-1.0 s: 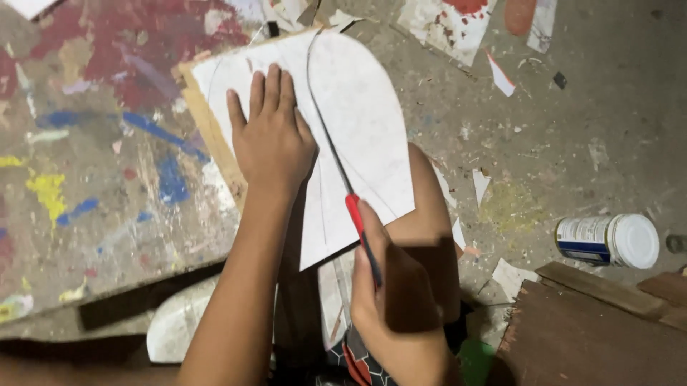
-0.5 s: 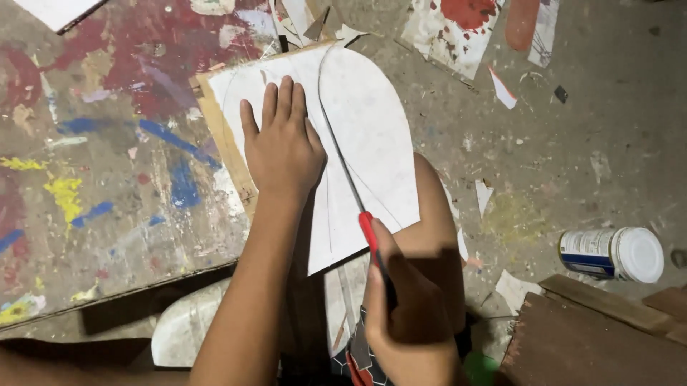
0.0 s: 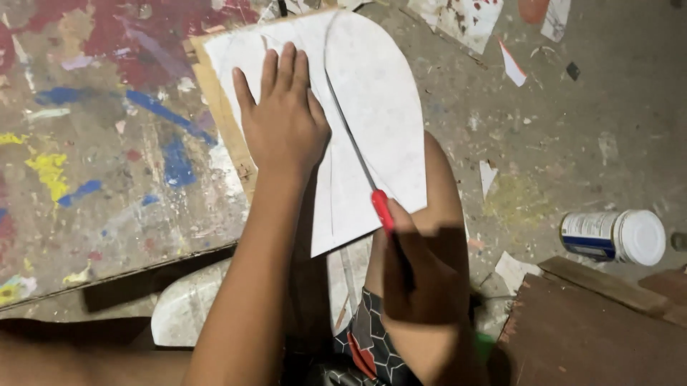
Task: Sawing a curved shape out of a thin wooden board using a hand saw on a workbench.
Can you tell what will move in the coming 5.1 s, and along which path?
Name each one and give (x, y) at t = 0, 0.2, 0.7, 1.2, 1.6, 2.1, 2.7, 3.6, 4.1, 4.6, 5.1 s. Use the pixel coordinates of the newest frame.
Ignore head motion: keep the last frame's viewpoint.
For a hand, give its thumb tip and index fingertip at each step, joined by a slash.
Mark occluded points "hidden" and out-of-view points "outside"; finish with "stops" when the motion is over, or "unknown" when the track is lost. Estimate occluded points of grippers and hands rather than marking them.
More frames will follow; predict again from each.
hand saw with red and black handle: (378, 193) (368, 182) (407, 212) (387, 222) (384, 214) (377, 187) (399, 217) (386, 218) (366, 185) (383, 190) (386, 197)
left hand: (315, 91)/(301, 48) (315, 90)/(302, 47) (303, 99)/(296, 53) (310, 105)/(310, 62) (312, 99)/(310, 57) stops
right hand: (389, 234)/(383, 192) (380, 236)/(375, 185) (421, 264)/(417, 228) (400, 276)/(397, 229) (396, 266)/(390, 217) (401, 235)/(379, 184) (413, 278)/(407, 227) (397, 267)/(393, 219) (388, 229)/(373, 184) (396, 242)/(385, 201) (399, 242)/(410, 174)

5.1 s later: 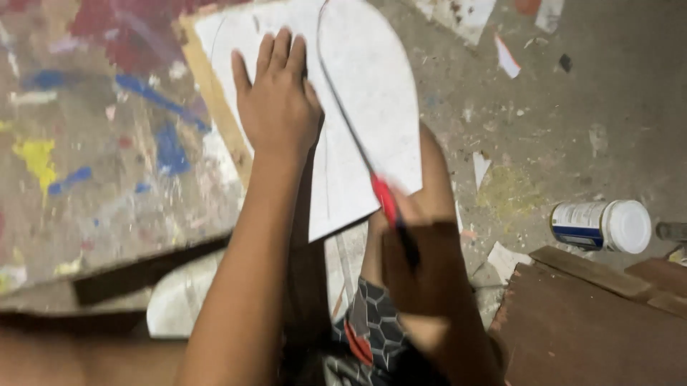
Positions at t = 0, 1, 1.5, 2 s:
left hand: (298, 88)/(294, 46) (305, 87)/(294, 39) (306, 82)/(298, 40) (311, 78)/(302, 38)
right hand: (392, 226)/(401, 158) (397, 215)/(382, 247) unknown

